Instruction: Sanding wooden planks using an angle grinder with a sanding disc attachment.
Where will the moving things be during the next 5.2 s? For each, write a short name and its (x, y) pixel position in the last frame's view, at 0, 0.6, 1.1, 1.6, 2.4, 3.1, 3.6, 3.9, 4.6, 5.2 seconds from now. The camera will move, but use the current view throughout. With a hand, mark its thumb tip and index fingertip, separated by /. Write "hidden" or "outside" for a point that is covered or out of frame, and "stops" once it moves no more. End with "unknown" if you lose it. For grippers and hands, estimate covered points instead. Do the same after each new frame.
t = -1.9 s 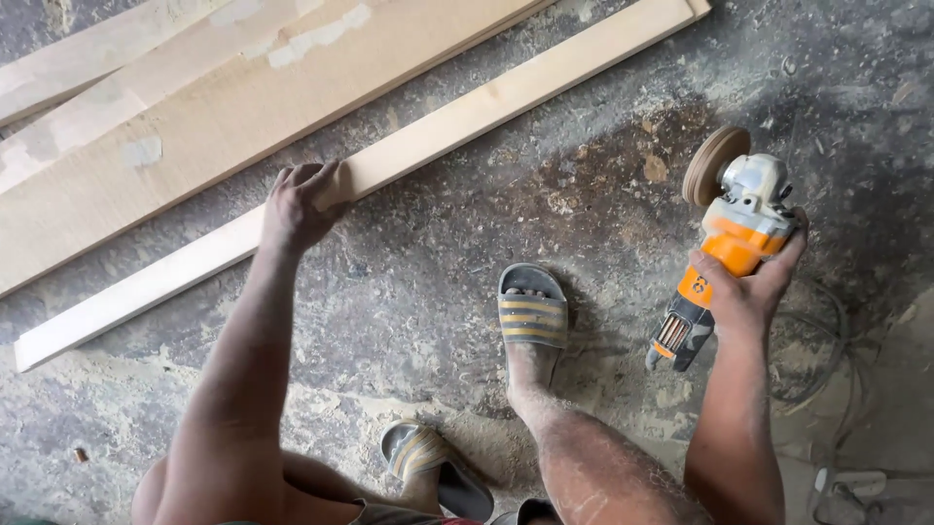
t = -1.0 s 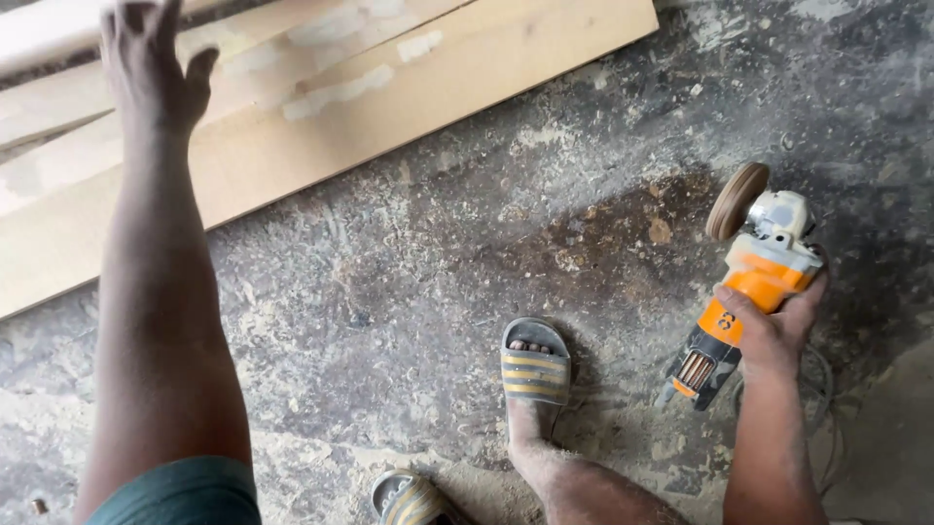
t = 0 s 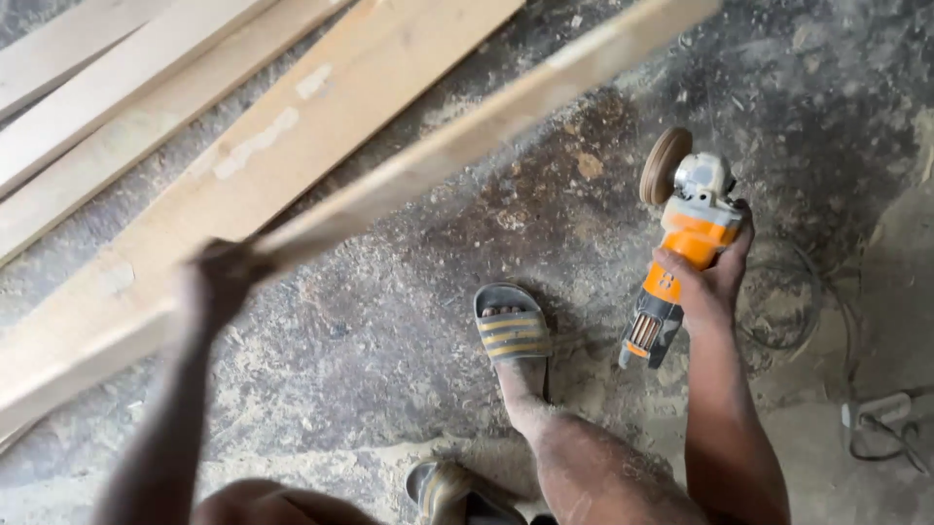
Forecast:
orange angle grinder with sanding disc: (686, 248) (690, 258) (623, 262) (495, 279) (478, 278) (595, 208) (544, 219) (616, 181) (498, 269) (583, 203)
narrow wooden plank with filler patches: (358, 204) (542, 166) (574, 126) (606, 96) (588, 103) (581, 108) (576, 116) (559, 130) (548, 138) (523, 164)
left hand: (264, 258)/(257, 259) (436, 269)/(412, 210) (382, 274)/(375, 261) (429, 242)/(430, 223) (426, 239)/(426, 230) (433, 232)/(430, 222) (429, 231)/(433, 217) (437, 227)/(433, 217) (401, 273)/(372, 240) (406, 256)/(388, 252)
right hand: (668, 259)/(727, 204) (669, 276)/(719, 229) (586, 273)/(653, 216) (486, 299)/(501, 240) (478, 298)/(487, 242) (583, 231)/(618, 165) (548, 234)/(560, 175) (613, 210)/(639, 136) (503, 289)/(509, 226) (585, 230)/(600, 161)

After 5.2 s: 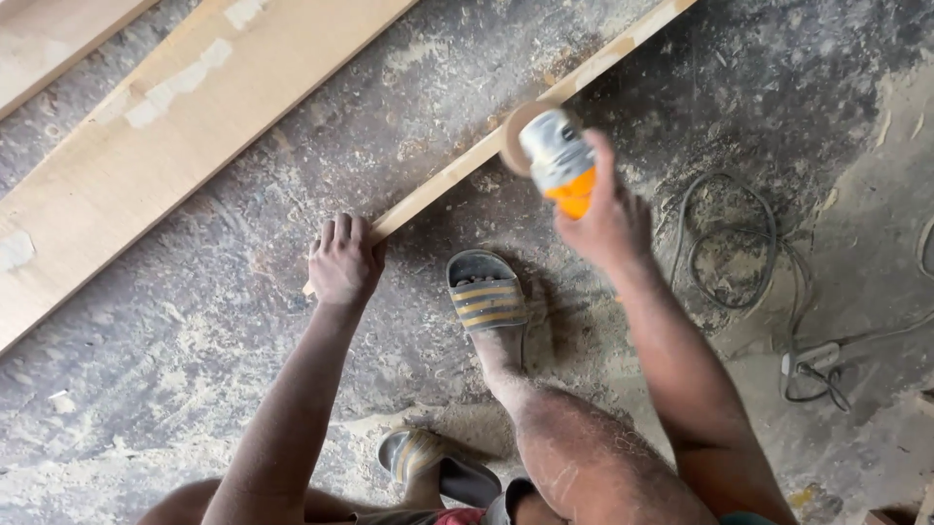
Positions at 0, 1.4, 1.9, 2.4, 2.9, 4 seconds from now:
orange angle grinder with sanding disc: (569, 178) (598, 203) (512, 227) (580, 145) (599, 155) (418, 257)
narrow wooden plank with filler patches: (504, 137) (466, 157) (443, 181) (451, 168) (453, 172) (355, 235)
left hand: (379, 238)/(359, 235) (301, 296)/(279, 289) (374, 242)/(357, 234) (363, 234)/(350, 234) (361, 238)/(349, 243) (341, 269)/(315, 264)
right hand: (571, 206)/(588, 133) (578, 222)/(623, 152) (517, 243)/(509, 187) (583, 173)/(600, 94) (602, 178)/(615, 106) (435, 274)/(394, 237)

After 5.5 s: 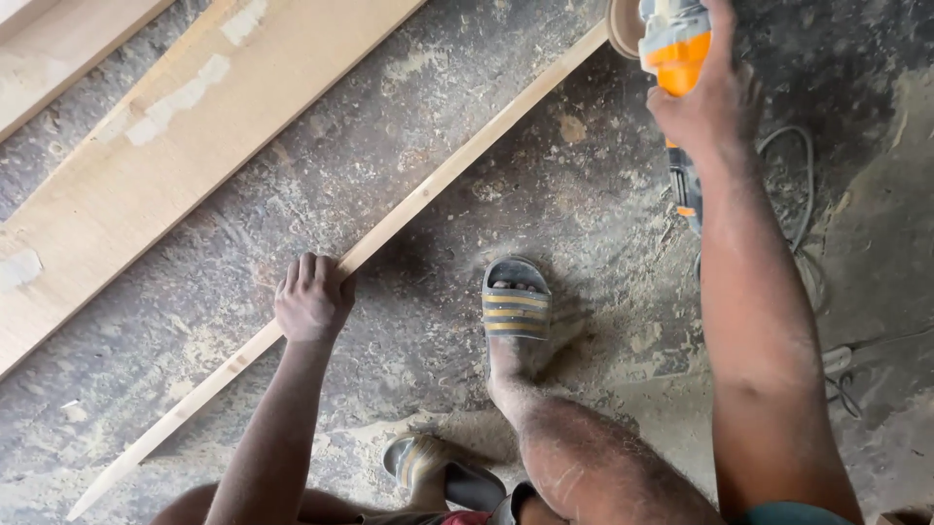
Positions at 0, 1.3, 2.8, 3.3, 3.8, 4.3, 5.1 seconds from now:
orange angle grinder with sanding disc: (677, 66) (684, 64) (612, 117) (730, 156) (699, 219) (653, 246) (497, 276)
narrow wooden plank with filler patches: (409, 206) (398, 224) (386, 230) (429, 233) (450, 175) (502, 129) (576, 103)
left hand: (342, 264)/(328, 272) (345, 268)/(332, 274) (345, 265)/(328, 270) (361, 350)/(334, 302) (411, 195)/(420, 187) (285, 312)/(273, 299) (432, 232)/(425, 224)
right hand: (675, 96)/outside (684, 101)/outside (621, 147)/(621, 62) (708, 168)/(797, 93) (673, 229)/(745, 162) (636, 259)/(694, 196) (494, 290)/(480, 243)

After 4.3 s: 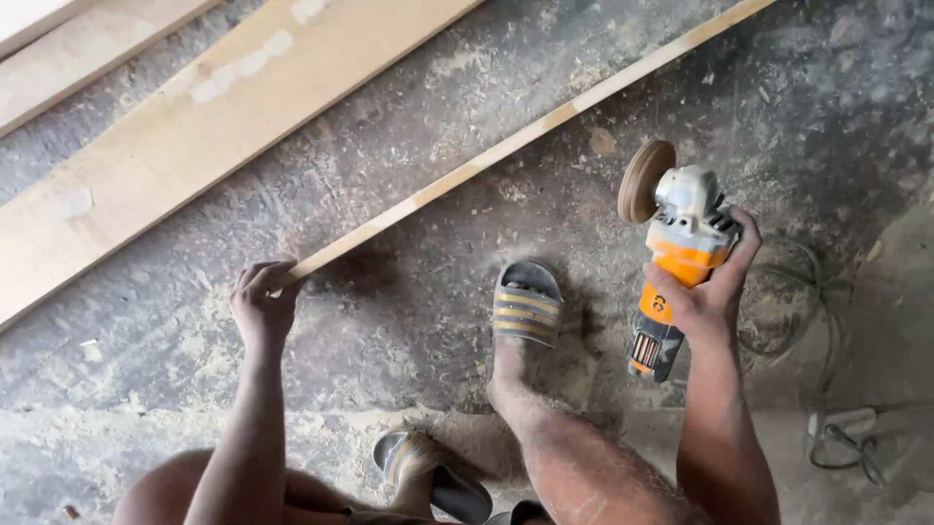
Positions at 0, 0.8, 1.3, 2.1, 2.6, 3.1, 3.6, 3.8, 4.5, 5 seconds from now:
orange angle grinder with sanding disc: (679, 260) (515, 270) (534, 258) (625, 204) (543, 253) (664, 173) (675, 170) (757, 144) (508, 252) (648, 170)
narrow wooden plank with filler patches: (540, 127) (619, 108) (640, 93) (632, 96) (597, 123) (593, 120) (590, 118) (583, 116) (542, 145) (545, 149)
left hand: (303, 278)/(292, 263) (456, 220)/(450, 211) (457, 222)/(448, 212) (460, 215)/(450, 207) (461, 214)/(450, 207) (455, 205)/(449, 204) (460, 203)/(449, 207) (437, 208)/(439, 203) (426, 235)/(404, 232) (419, 227)/(407, 233)
right hand: (660, 271)/(729, 213) (511, 283)/(503, 233) (528, 274)/(528, 222) (616, 226)/(638, 162) (548, 265)/(536, 219) (661, 195)/(688, 119) (672, 198)/(697, 124) (743, 158)/(803, 72) (519, 273)/(492, 223) (642, 196)/(675, 115)

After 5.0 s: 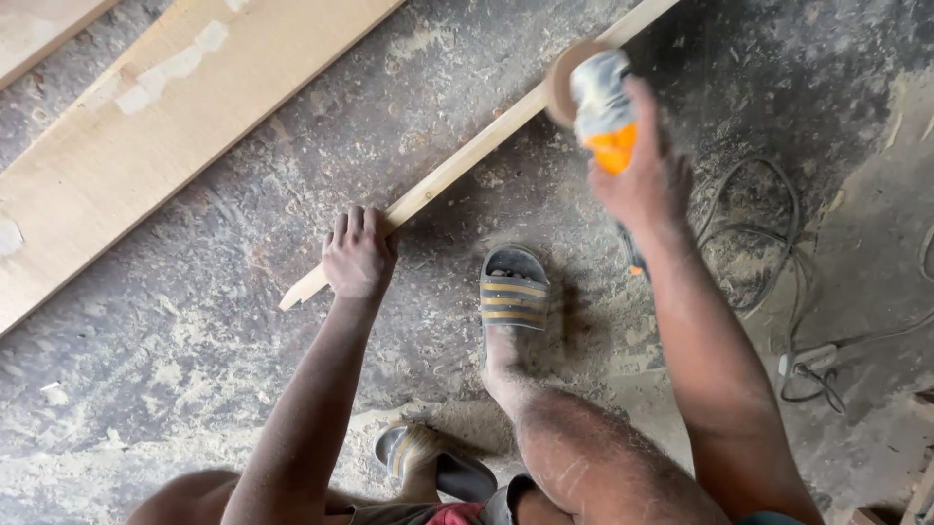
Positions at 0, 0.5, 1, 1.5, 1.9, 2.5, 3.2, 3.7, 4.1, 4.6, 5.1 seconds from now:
orange angle grinder with sanding disc: (609, 139) (592, 156) (599, 141) (581, 154) (712, 148) (403, 280) (417, 271) (462, 242) (503, 225) (467, 238) (421, 264)
narrow wooden plank with filler patches: (504, 127) (498, 131) (501, 129) (486, 136) (467, 159) (419, 192) (423, 184) (406, 198) (413, 192) (400, 203) (412, 187)
left hand: (384, 218)/(372, 226) (384, 222)/(372, 225) (381, 218)/(374, 221) (390, 224)/(373, 222) (302, 306)/(288, 295) (334, 263)/(320, 261) (341, 266)/(322, 259) (340, 262)/(321, 261) (338, 260)/(321, 260) stops
right hand: (604, 165)/(630, 82) (592, 175)/(606, 104) (600, 167)/(616, 84) (584, 172)/(582, 102) (681, 160)/(754, 76) (422, 290)/(376, 262) (434, 285)/(393, 247) (470, 258)/(455, 195) (507, 244)/(505, 182) (472, 253)/(452, 201) (437, 273)/(419, 214)

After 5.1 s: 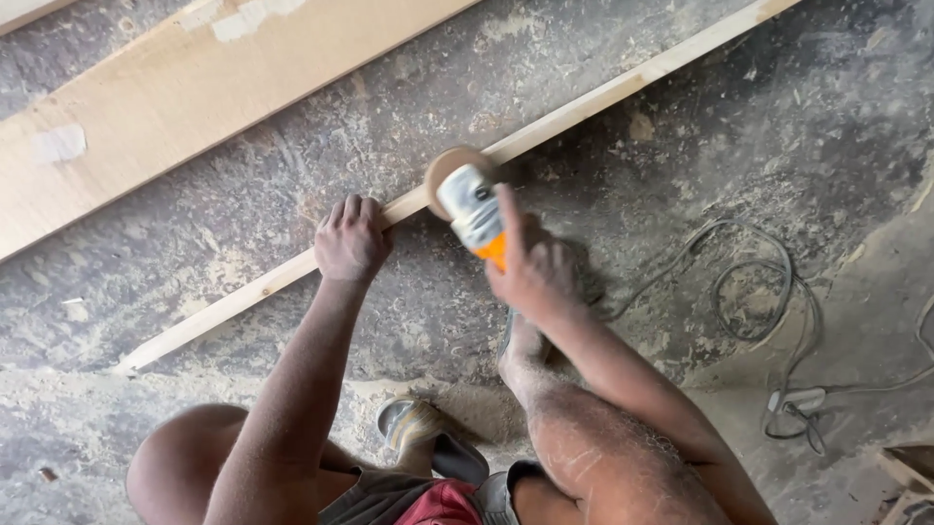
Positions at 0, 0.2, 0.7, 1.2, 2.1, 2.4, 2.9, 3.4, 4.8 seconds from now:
orange angle grinder with sanding disc: (486, 236) (487, 233) (730, 123) (599, 166) (813, 151) (620, 227) (522, 224) (509, 219) (579, 167)
narrow wooden plank with filler patches: (474, 165) (469, 168) (472, 164) (470, 167) (455, 177) (389, 218) (371, 224) (366, 225) (393, 202)
left hand: (381, 225)/(368, 216) (382, 226)/(368, 218) (385, 210)/(373, 213) (389, 218)/(373, 216) (346, 245)/(334, 240) (361, 249)/(343, 231) (392, 222)/(376, 211) (388, 220)/(375, 211) (377, 199)/(375, 209)
right hand: (495, 249)/(499, 186) (500, 247)/(494, 185) (716, 148)/(788, 64) (614, 184)/(636, 113) (785, 158)/(903, 96) (592, 237)/(647, 175) (526, 243)/(517, 191) (511, 233)/(503, 182) (581, 195)/(581, 140)

